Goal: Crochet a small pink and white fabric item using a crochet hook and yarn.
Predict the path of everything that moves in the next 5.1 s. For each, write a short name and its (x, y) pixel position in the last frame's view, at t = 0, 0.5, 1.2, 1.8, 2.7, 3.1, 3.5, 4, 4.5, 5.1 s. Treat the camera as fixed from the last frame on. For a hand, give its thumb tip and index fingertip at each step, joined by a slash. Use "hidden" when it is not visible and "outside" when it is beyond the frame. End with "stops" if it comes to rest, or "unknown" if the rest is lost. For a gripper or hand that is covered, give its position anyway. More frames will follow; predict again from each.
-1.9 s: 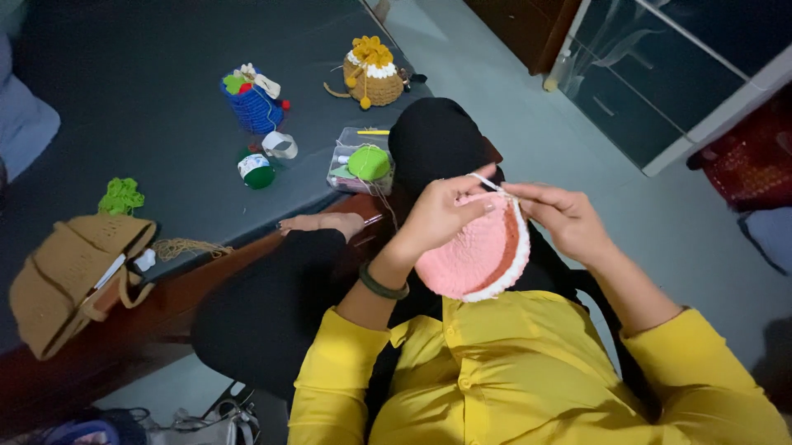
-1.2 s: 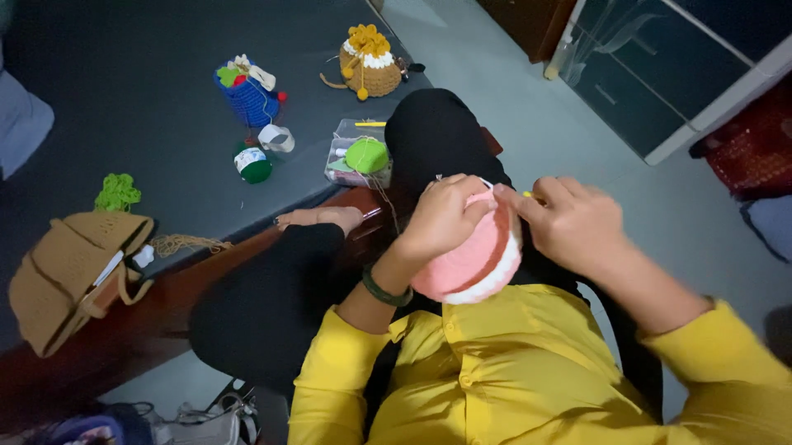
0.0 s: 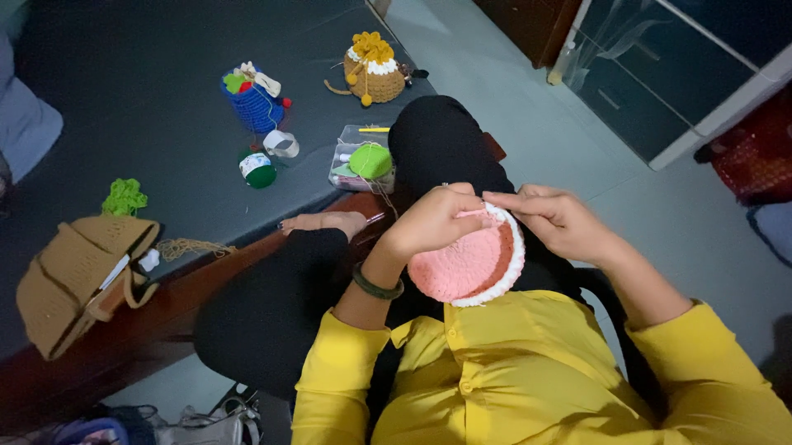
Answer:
yellow-handled crochet hook: (510, 210) (511, 197) (520, 202) (512, 219) (516, 204) (526, 223) (513, 214) (519, 222) (516, 214) (512, 199)
left hand: (488, 222)/(483, 223) (491, 200)/(494, 182) (493, 213)/(498, 172) (488, 223)/(504, 206) (496, 215)/(499, 205) (494, 227)/(503, 219) (487, 230)/(501, 217) (488, 230)/(500, 226) (498, 217)/(500, 208) (487, 211)/(497, 174)
right hand: (523, 211)/(493, 199) (508, 195)/(494, 185) (530, 205)/(518, 202) (526, 225)/(499, 210) (545, 210)/(521, 206) (542, 225)/(524, 225) (535, 216)/(519, 212) (525, 227)/(502, 208) (524, 218)/(508, 197) (545, 205)/(511, 199)

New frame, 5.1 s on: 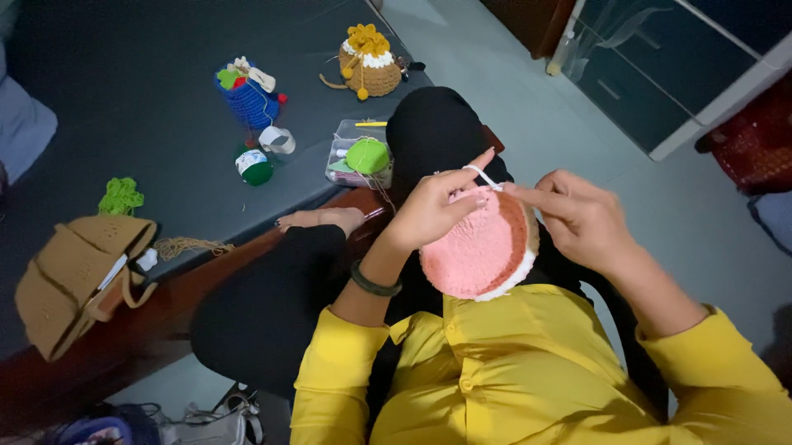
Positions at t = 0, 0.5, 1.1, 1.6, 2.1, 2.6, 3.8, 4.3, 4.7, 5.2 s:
pink and white crochet piece: (479, 245) (487, 245) (480, 244) (477, 250) (469, 249) (474, 255) (469, 253) (469, 254) (473, 249) (464, 253)
yellow-handled crochet hook: (512, 190) (522, 190) (528, 193) (519, 195) (514, 200) (527, 194) (504, 202) (500, 198) (511, 193) (517, 199)
left hand: (487, 203)/(497, 164) (498, 198)/(506, 186) (490, 203)/(489, 147) (491, 206)/(500, 184) (486, 207)/(496, 156) (495, 204)/(499, 184) (488, 217)/(497, 198) (490, 204)/(488, 189) (487, 195)/(480, 147) (482, 207)/(486, 162)
right hand: (545, 196)/(512, 190) (534, 207)/(515, 200) (544, 199)/(528, 198) (524, 198)/(503, 183) (524, 205)/(499, 191) (532, 204)/(512, 202) (516, 207)/(492, 193) (507, 200)/(499, 184) (511, 194)/(512, 183) (526, 199)/(518, 199)

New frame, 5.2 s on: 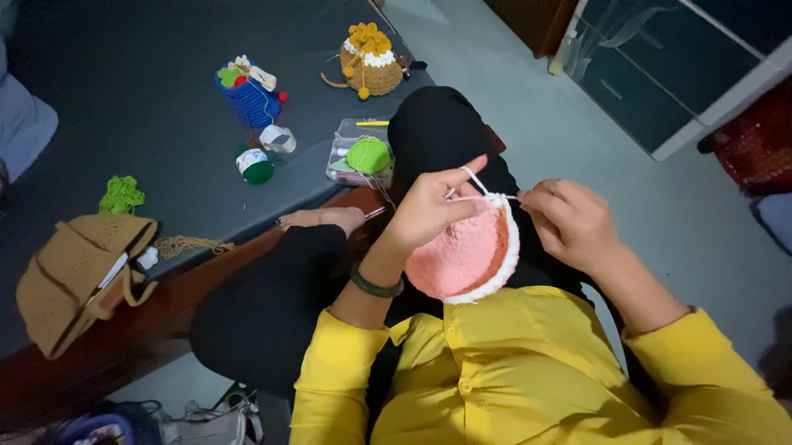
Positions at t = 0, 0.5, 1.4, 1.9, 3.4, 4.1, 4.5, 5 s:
pink and white crochet piece: (465, 252) (461, 256) (461, 257) (462, 257) (460, 270) (459, 272) (461, 272) (470, 260)
yellow-handled crochet hook: (519, 198) (517, 212) (513, 208) (516, 215) (531, 221) (522, 231) (527, 235) (526, 219)
left hand: (483, 207)/(487, 161) (476, 216)/(496, 206) (478, 219)/(499, 175) (479, 217)/(499, 182) (492, 238)/(479, 238) (488, 249)/(480, 247) (487, 245)/(492, 248) (498, 229)/(513, 201)
right hand: (527, 198)/(520, 198) (523, 211)/(512, 205) (530, 210)/(516, 208) (527, 217)/(501, 200) (553, 220)/(528, 224) (554, 230)/(527, 233) (548, 237)/(527, 234) (540, 221)/(518, 214)

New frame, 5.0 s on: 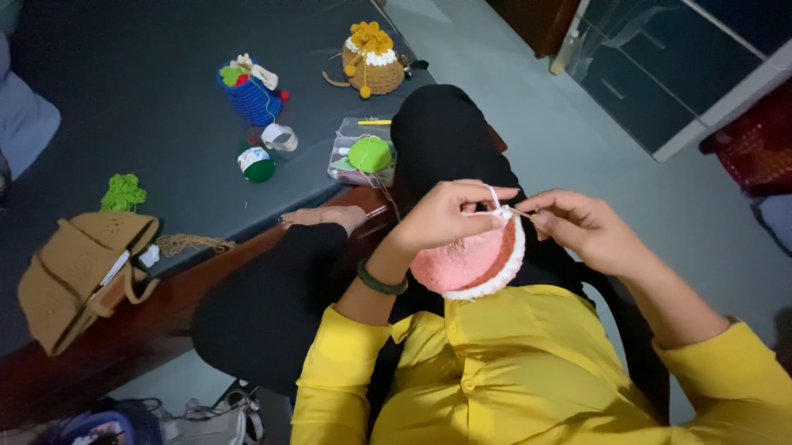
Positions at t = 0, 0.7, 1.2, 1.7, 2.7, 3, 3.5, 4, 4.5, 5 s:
pink and white crochet piece: (470, 256) (481, 246) (472, 256) (471, 258) (466, 254) (464, 256) (494, 234) (476, 249) (482, 240) (465, 255)
yellow-handled crochet hook: (527, 215) (514, 195) (518, 199) (527, 214) (539, 198) (534, 203) (515, 190) (513, 195) (515, 193) (533, 203)
left hand: (499, 225)/(514, 197) (495, 197)/(488, 149) (492, 213)/(503, 169) (496, 220)/(512, 203) (493, 216)/(510, 179) (487, 212)/(504, 191) (503, 194)/(492, 144) (496, 207)/(502, 198) (505, 193)/(508, 183) (482, 218)/(487, 226)
right hand: (541, 217)/(519, 210) (519, 201)/(512, 175) (545, 201)/(525, 203) (536, 217)/(514, 207) (551, 204)/(515, 200) (542, 206)/(511, 204) (524, 194)/(514, 181) (549, 204)/(514, 194) (522, 195)/(508, 172) (545, 204)/(499, 215)

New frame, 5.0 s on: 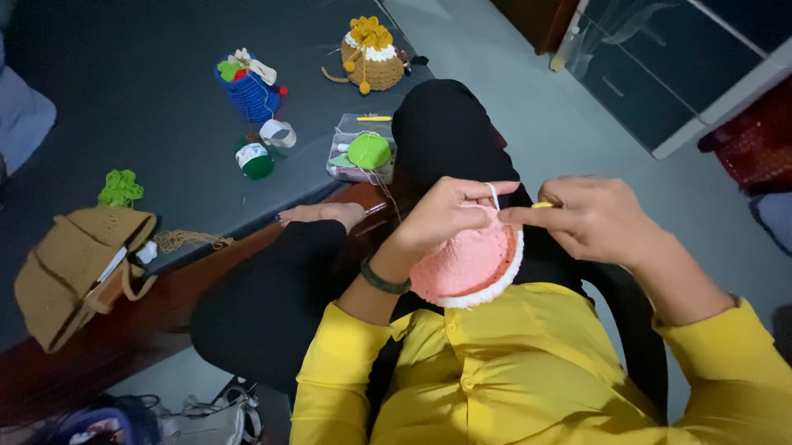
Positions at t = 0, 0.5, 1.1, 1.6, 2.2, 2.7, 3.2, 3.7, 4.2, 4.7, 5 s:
pink and white crochet piece: (468, 257) (488, 247) (473, 253) (465, 252) (481, 250) (478, 260) (470, 264) (476, 269) (472, 271) stops
yellow-handled crochet hook: (537, 205) (519, 198) (517, 202) (506, 204) (512, 192) (521, 195) (526, 207) (528, 213) (525, 206) (525, 211) (524, 213)
left hand: (485, 220)/(490, 228) (504, 203)/(506, 160) (496, 213)/(500, 209) (485, 211)/(481, 214) (499, 192)/(495, 190) (504, 207)/(503, 162) (504, 222)/(502, 214) (511, 220)/(498, 215) (510, 223)/(499, 219) (508, 232)/(502, 223) (503, 234)/(492, 224)
right hand: (549, 206)/(503, 217) (525, 202)/(516, 185) (536, 207)/(510, 194) (515, 205)/(490, 192) (514, 196)/(507, 177) (539, 197)/(526, 195) (552, 210)/(534, 209) (535, 210)/(524, 205) (544, 208)/(530, 205) (550, 211)/(532, 210) (551, 213)/(532, 216)

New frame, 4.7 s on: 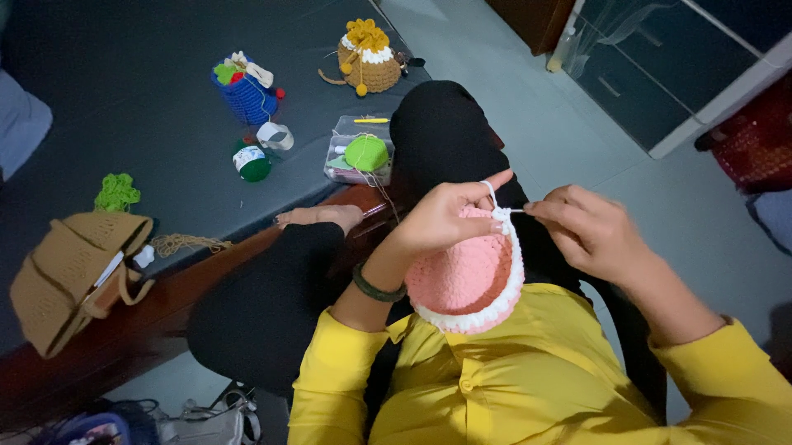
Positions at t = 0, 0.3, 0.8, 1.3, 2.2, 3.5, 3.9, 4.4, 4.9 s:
pink and white crochet piece: (465, 272) (463, 271) (459, 272) (464, 263) (475, 257) (459, 262) (469, 257) (483, 244) (481, 246)
yellow-handled crochet hook: (521, 210) (520, 212) (522, 220) (515, 221) (515, 195) (526, 217) (516, 209) (517, 193) (525, 200)
left hand: (505, 232)/(499, 223) (500, 233)/(489, 224) (499, 240)/(495, 229) (495, 226)/(492, 221) (493, 209)/(506, 178) (487, 223)/(501, 219) (494, 213)/(501, 191) (488, 209)/(495, 173) (491, 209)/(498, 185)
right hand: (546, 210)/(528, 209) (546, 212)/(528, 215) (549, 216)/(530, 222) (531, 224)/(502, 209) (541, 205)/(519, 197) (542, 218)/(519, 205) (534, 212)/(507, 198) (538, 206)/(519, 188) (530, 215)/(503, 205)

